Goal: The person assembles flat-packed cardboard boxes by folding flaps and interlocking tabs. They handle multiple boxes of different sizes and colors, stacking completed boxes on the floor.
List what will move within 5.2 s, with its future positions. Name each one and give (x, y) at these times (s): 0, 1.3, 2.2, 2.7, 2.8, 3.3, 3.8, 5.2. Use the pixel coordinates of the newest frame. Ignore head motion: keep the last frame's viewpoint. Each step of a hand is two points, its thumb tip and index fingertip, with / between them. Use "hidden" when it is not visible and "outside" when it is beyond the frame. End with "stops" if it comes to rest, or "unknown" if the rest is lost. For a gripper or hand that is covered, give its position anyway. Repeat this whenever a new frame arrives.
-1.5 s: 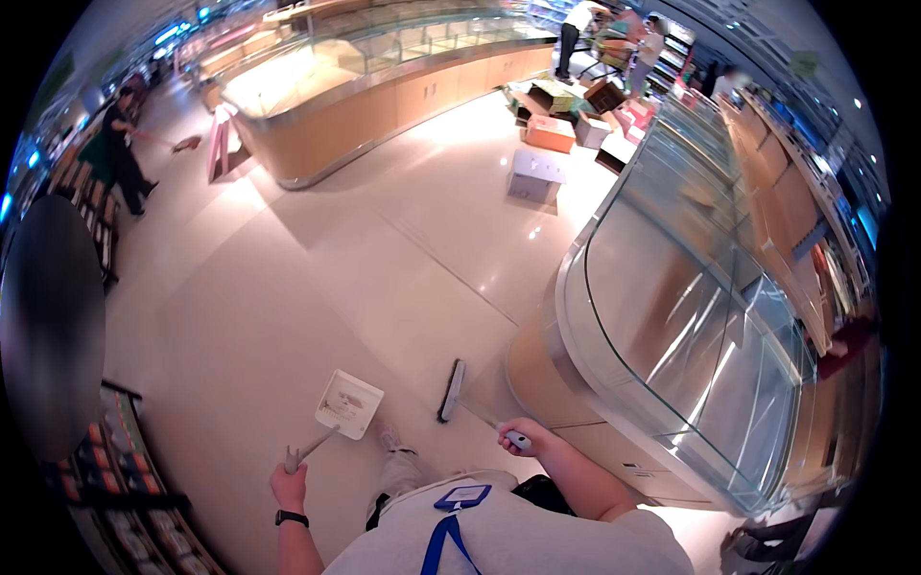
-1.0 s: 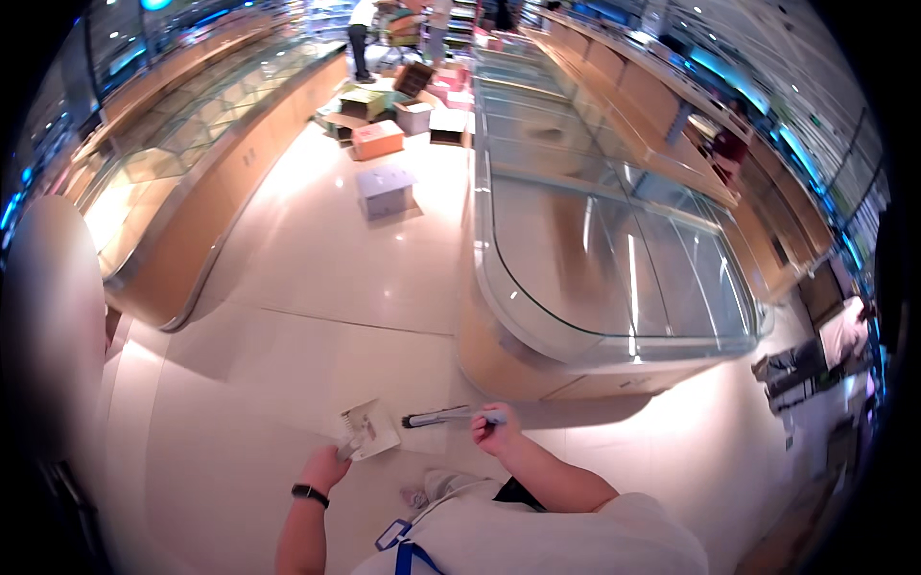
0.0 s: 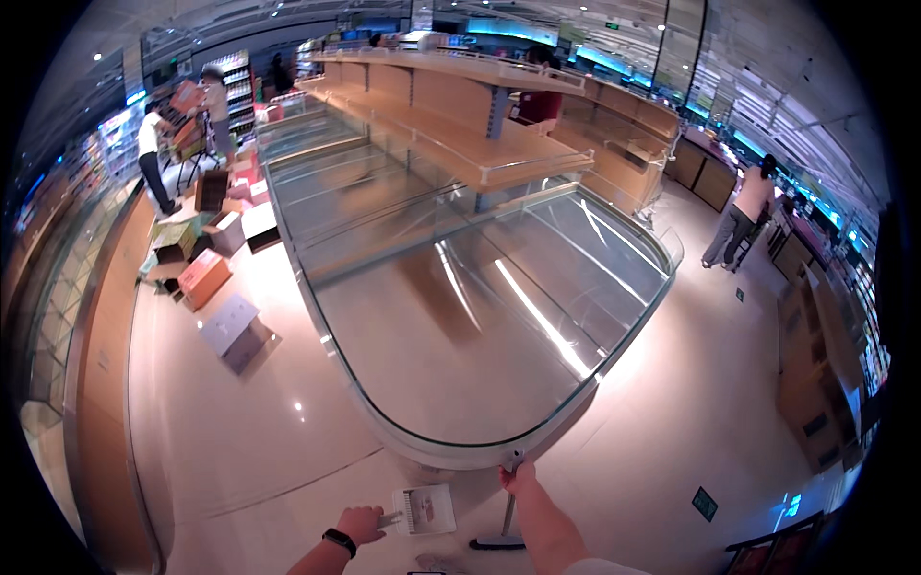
white long-handled dustpan: (426, 509) (307, 521) hidden hidden hidden hidden hidden hidden
lavender cardboard box with orange sticker: (235, 331) (235, 331) (235, 331) (235, 331) (235, 331) (235, 331) (235, 331) (221, 318)
right hand: (526, 453)/(506, 459) (305, 540)/(320, 541) (211, 337)/(219, 345) (214, 284)/(221, 287) (219, 287)/(226, 289) (219, 275)/(224, 279) (225, 264)/(228, 267) (233, 305)/(235, 302)

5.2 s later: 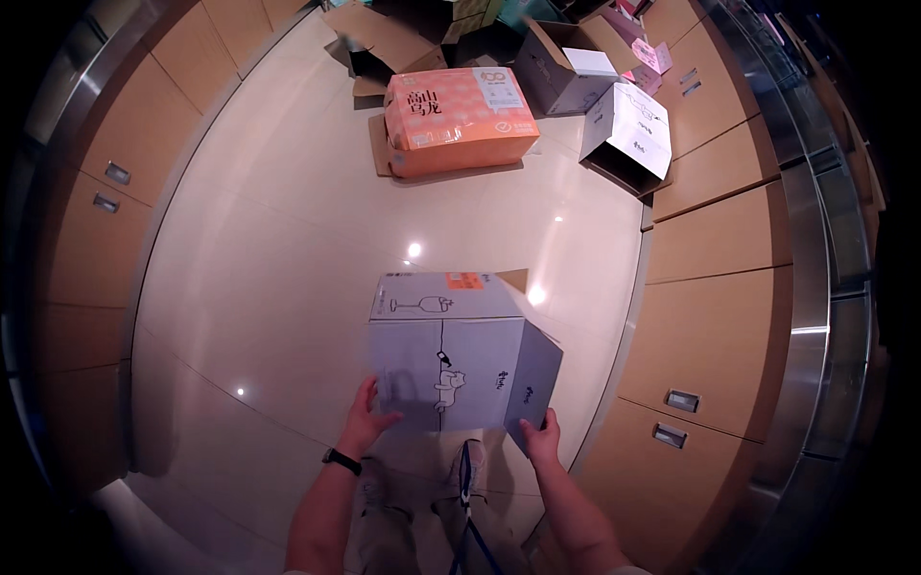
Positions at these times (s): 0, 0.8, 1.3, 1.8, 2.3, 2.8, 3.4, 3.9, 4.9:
lavender cardboard box with orange sticker: (458, 356) (611, 513) (712, 535) (720, 525) (696, 554) (721, 531) (751, 487) (788, 418) (795, 119)
right hand: (523, 417)/(533, 410) outside outside outside outside outside outside/(751, 555) (778, 544)/(786, 517) unknown

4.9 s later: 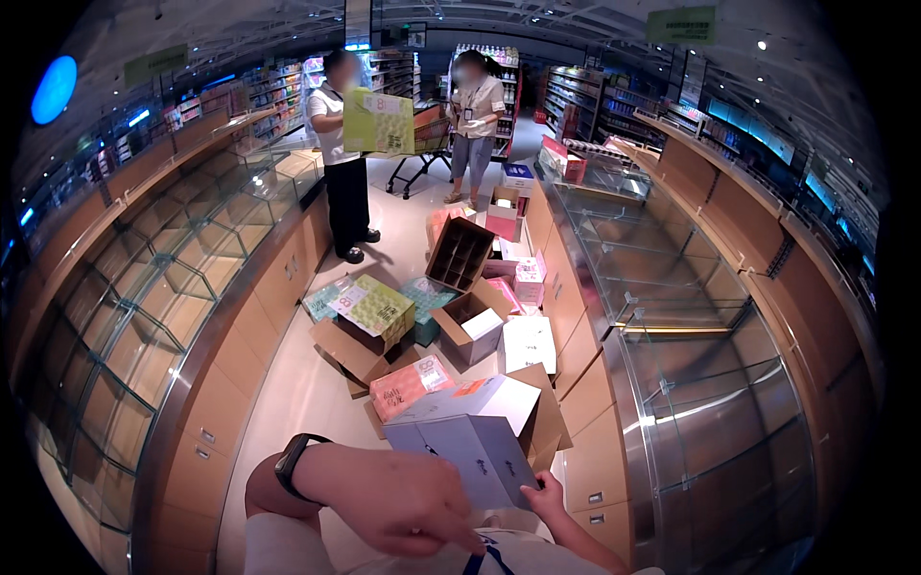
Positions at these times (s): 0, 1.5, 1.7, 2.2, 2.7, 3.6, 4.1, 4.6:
lavender cardboard box with orange sticker: (472, 436) (471, 459) (470, 460) (479, 457) (498, 447) (503, 446) (509, 448) (505, 453)
left hand: (445, 530)/(468, 536) (391, 450)/(394, 462) (393, 452)/(397, 464) (390, 315)/(361, 297) (296, 178)/(270, 163) (472, 455)/(472, 447) (491, 460)/(492, 450) (492, 478)/(523, 470)
right hand: (521, 489)/(532, 484) (546, 506)/(555, 503) (547, 509)/(557, 505) (548, 506)/(559, 501) (557, 498)/(565, 493) stops

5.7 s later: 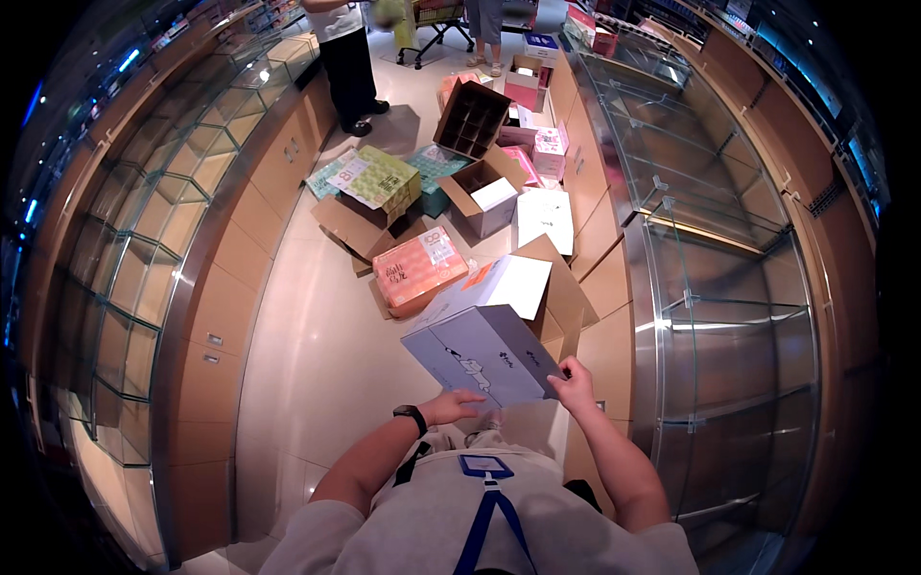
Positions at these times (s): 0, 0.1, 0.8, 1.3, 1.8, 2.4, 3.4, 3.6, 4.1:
lavender cardboard box with orange sticker: (489, 333) (489, 333) (529, 314) (494, 337) (506, 342) (493, 345) (473, 332) (460, 332) (476, 332)
left hand: (477, 414)/(485, 400) (483, 418)/(491, 402) (416, 483)/(536, 498) (468, 441)/(480, 442) (480, 418)/(482, 417) (443, 371)/(455, 369) (388, 309)/(390, 323) (385, 324)/(379, 335) (210, 60)/(178, 52)
right hand: (552, 376)/(561, 371) (549, 376)/(558, 371) (555, 377)/(567, 372) (557, 376)/(568, 372) (557, 385)/(569, 379) (553, 385)/(565, 380) (538, 390)/(551, 385) (532, 396)/(545, 391) (537, 378)/(551, 374)

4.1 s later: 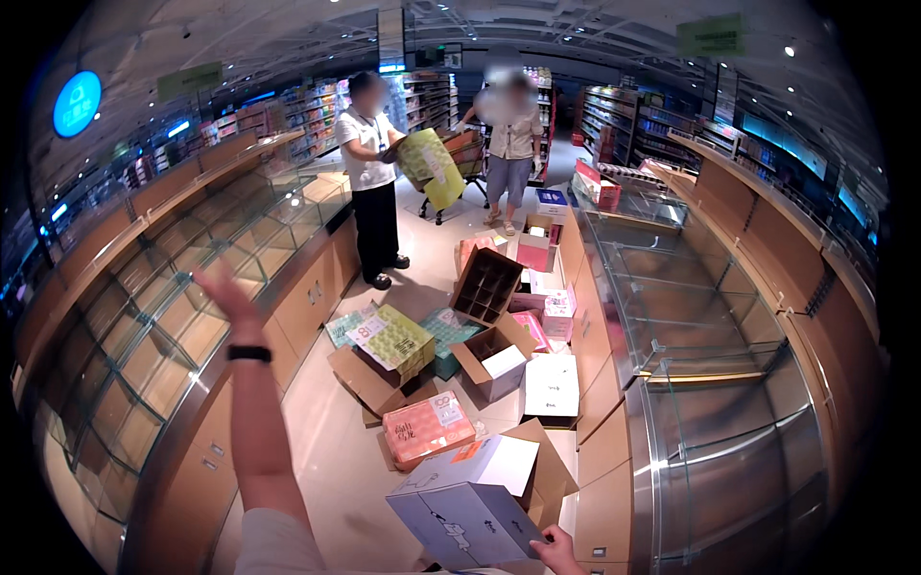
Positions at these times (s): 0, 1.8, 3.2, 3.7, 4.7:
lavender cardboard box with orange sticker: (478, 502) (498, 512) (472, 499) (425, 453) (457, 368)
left hand: (269, 235)/(240, 211) (474, 526)/(460, 517) (464, 524)/(452, 513) (427, 470)/(427, 461) (471, 388)/(461, 386)
right hand: (531, 541)/(544, 537) (505, 544)/(509, 549) (468, 522)/(471, 519) (440, 465)/(447, 461) (464, 369)/(458, 374)

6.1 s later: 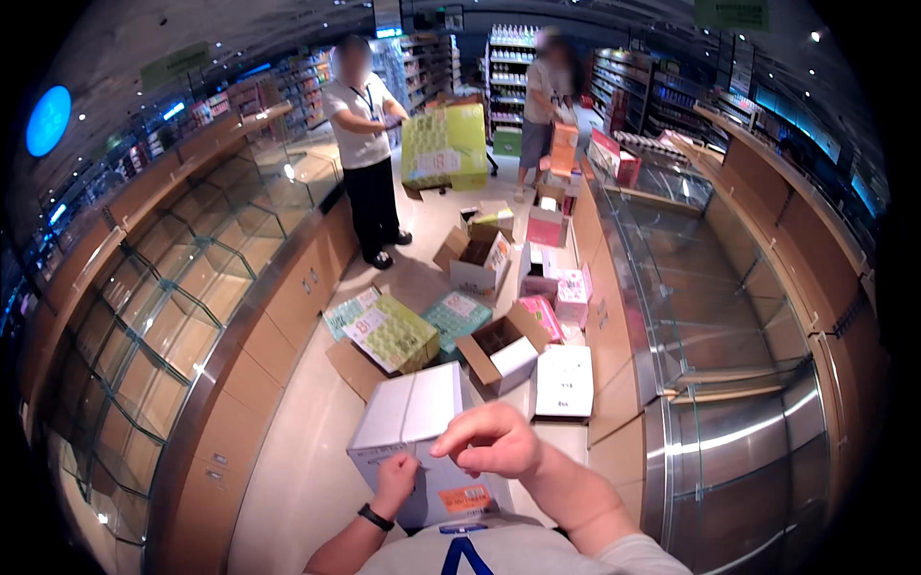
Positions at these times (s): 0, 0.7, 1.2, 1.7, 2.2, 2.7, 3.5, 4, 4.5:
lavender cardboard box with orange sticker: (420, 443) (416, 441) (423, 434) (403, 433) (438, 416) (455, 437) (466, 440) (463, 431) (459, 424)
left hand: (415, 460)/(416, 473) (403, 454)/(406, 467) (386, 437)/(388, 452) (371, 422)/(371, 436) (421, 419)/(425, 433) (460, 434)/(459, 445) (438, 409)/(442, 419) (439, 402)/(440, 412) (453, 416)/(455, 424)
right hand: (456, 457)/(437, 455) (481, 558)/(470, 539) (514, 551)/(500, 571) (517, 517)/(517, 515) (439, 414)/(439, 428) (458, 406)/(465, 424) (490, 407)/(480, 409) (626, 335)/(575, 391) (452, 390)/(459, 409)

